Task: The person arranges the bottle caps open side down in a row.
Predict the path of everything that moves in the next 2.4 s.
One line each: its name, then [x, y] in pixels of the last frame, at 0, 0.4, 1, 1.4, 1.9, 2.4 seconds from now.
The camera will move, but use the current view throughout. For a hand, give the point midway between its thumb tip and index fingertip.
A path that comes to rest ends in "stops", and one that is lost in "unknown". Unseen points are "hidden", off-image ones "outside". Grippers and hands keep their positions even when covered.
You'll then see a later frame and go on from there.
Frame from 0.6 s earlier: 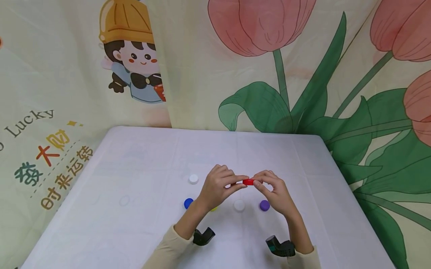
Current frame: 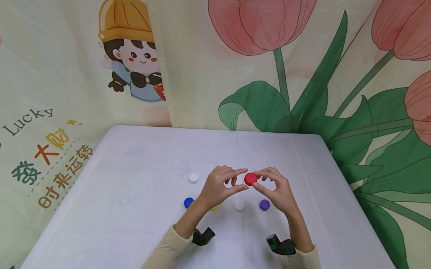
red bottle cap: [251, 179] [252, 177] [262, 170] [260, 179] [261, 182] [262, 183]
left hand: [236, 178] [238, 177] [248, 170] [247, 178] [247, 182] [247, 183]
right hand: [241, 179] [243, 177] [253, 171] [251, 179] [251, 182] [252, 183]

